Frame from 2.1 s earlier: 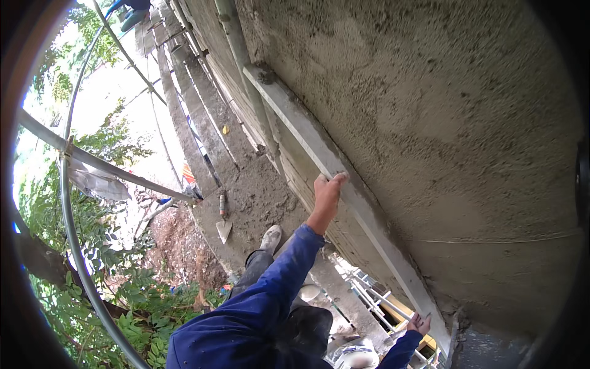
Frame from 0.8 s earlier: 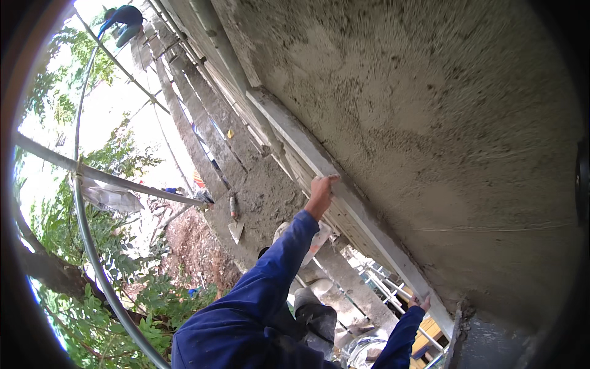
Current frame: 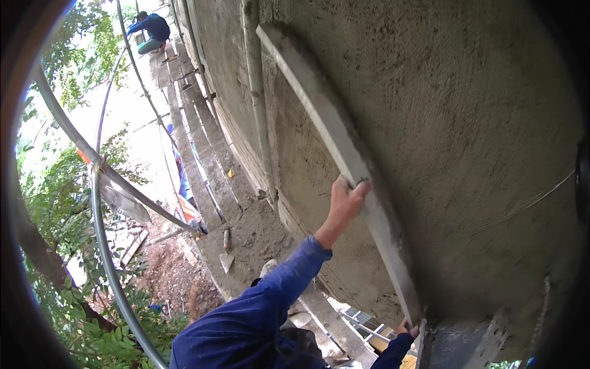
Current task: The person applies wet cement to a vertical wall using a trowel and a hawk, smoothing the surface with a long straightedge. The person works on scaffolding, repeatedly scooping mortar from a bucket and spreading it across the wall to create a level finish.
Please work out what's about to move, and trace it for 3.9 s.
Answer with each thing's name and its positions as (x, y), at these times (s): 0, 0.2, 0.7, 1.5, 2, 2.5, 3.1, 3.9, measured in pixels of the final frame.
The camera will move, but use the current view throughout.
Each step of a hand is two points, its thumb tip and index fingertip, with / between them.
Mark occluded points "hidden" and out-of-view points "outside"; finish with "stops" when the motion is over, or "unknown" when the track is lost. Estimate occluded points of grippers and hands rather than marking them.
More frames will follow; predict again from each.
long aluminium straightedge: (361, 180) (331, 218) (340, 220) (321, 249) (324, 243) (327, 240) (358, 222) (313, 260)
left hand: (367, 184)/(365, 178) (327, 205)/(326, 202) (338, 191)/(329, 194) (308, 211)/(303, 205) (316, 216)/(313, 215) (323, 229)/(330, 220) (355, 220)/(372, 208) (311, 243)/(311, 240)
right hand: (420, 319)/(418, 316) (402, 320)/(398, 316) (410, 327)/(407, 321) (363, 316)/(361, 314) (366, 303)/(363, 301) (384, 314)/(382, 314) (415, 332)/(414, 330) (363, 324)/(362, 323)

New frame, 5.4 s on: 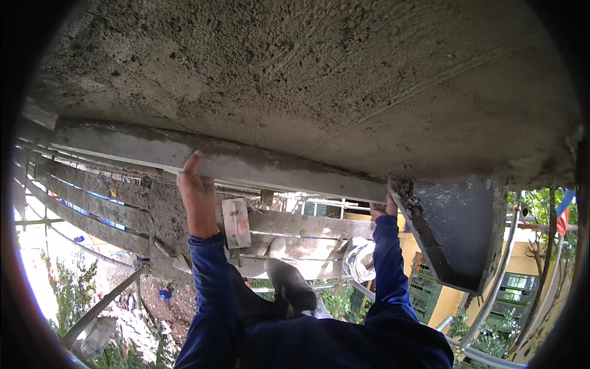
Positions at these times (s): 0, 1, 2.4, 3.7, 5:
long aluminium straightedge: (244, 166) (233, 253) (174, 315) (122, 259) (90, 227)
left hand: (200, 165)/(197, 154) (135, 272)/(131, 252) unknown
right hand: (390, 194)/(386, 192) (332, 243)/(327, 242) (241, 285)/(235, 285) (207, 254)/(209, 257) (229, 240)/(226, 242)

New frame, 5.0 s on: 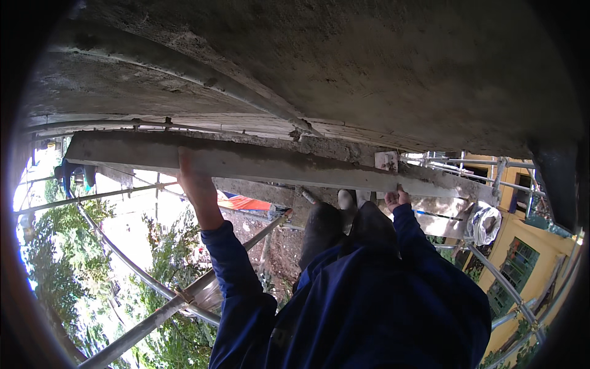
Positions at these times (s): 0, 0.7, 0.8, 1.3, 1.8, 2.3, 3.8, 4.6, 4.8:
long aluminium straightedge: (277, 168) (292, 150) (269, 149) (276, 130) (311, 132) (311, 135) (312, 112) (229, 129) (205, 134)
pointed masonry trowel: (310, 196) (310, 196) (310, 196) (310, 196) (310, 196) (310, 196) (308, 173) (232, 185) (170, 166)
left hand: (195, 160)/(194, 148) (195, 139)/(201, 131) (195, 141)/(206, 134) (179, 116)/(194, 109) (182, 108)/(196, 108) (191, 122)/(201, 123) (195, 123)/(204, 125) (169, 122)/(185, 117) (172, 136)/(181, 134)
right hand: (400, 184)/(396, 186) (361, 176)/(359, 175) (338, 190)/(341, 188) (284, 230)/(287, 230) (284, 211)/(286, 212) (288, 203)/(289, 208) (296, 159)/(300, 163) (231, 203)/(248, 204) (196, 199)/(208, 193)

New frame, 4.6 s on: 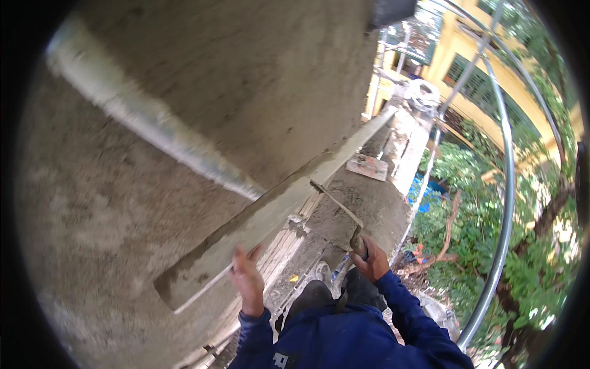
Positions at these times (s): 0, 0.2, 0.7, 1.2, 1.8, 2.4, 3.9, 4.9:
long aluminium straightedge: (290, 194) (282, 213) (270, 242) (269, 245) (288, 230) (301, 239) (308, 204) (320, 172)
pointed masonry trowel: (343, 210) (291, 250) (205, 336) (227, 291) (227, 293) (299, 224) (373, 177) (367, 154)
left hand: (237, 255)/(244, 244) (255, 257)/(260, 252) (289, 269)/(285, 260) (293, 265)/(291, 261) (293, 278)/(294, 268) (292, 305)/(291, 294) (202, 320)/(193, 320) unknown
right hand: (354, 256)/(361, 237) (337, 280)/(337, 257) (305, 335)/(290, 306) (311, 317)/(307, 283) (321, 318)/(315, 286) (350, 259)/(349, 236) (345, 184)/(340, 184) (348, 191)/(357, 181)

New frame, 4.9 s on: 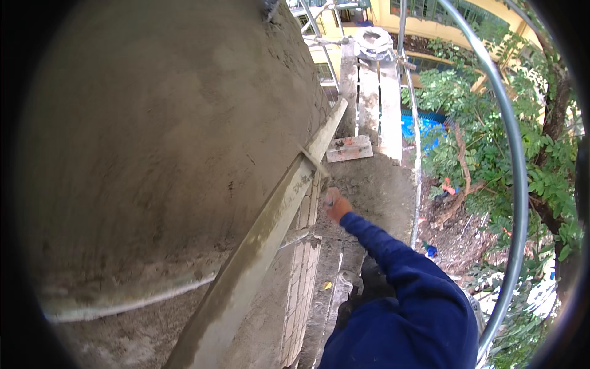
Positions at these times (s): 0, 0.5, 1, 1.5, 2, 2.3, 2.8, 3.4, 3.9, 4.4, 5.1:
long aluminium straightedge: (272, 221) (274, 230) (275, 239) (180, 350) outside outside outside outside (195, 348) (228, 329) (251, 321)
pointed masonry trowel: (319, 168) (344, 141) (329, 175) (259, 314) (292, 322) outside hidden outside (277, 279) (330, 180) (276, 291)
right hand: (325, 206)/(330, 190) (325, 158)/(327, 164) (311, 187)/(313, 192) (299, 358)/(297, 340) (318, 340)/(317, 328) outside unknown

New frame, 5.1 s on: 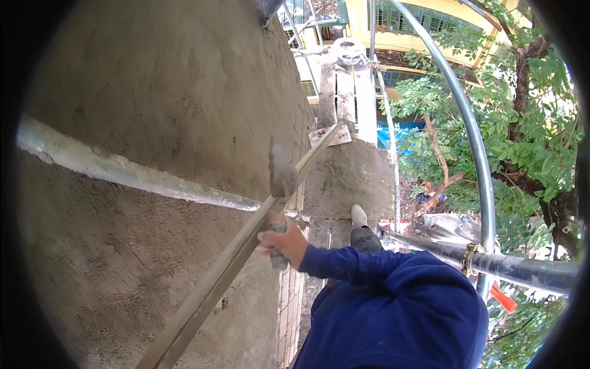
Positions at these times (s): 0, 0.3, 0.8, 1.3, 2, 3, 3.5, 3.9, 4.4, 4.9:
long aluminium straightedge: (254, 232) (256, 245) (251, 221) (283, 203) (302, 196) (276, 210) (282, 203) (294, 194) (294, 197) (271, 212)
pointed masonry trowel: (281, 183) (284, 190) (285, 219) (330, 171) (352, 151) (305, 220) (310, 207) (333, 178) (346, 165) (263, 253)
right hand: (264, 237)/(268, 225) (269, 247)/(273, 236) (312, 247)/(311, 233) (340, 197)/(343, 188) (343, 172)/(350, 166) (329, 234)/(328, 223) (334, 229)/(333, 216) (348, 203)/(345, 191) (353, 185)/(356, 181) (312, 253)/(306, 245)

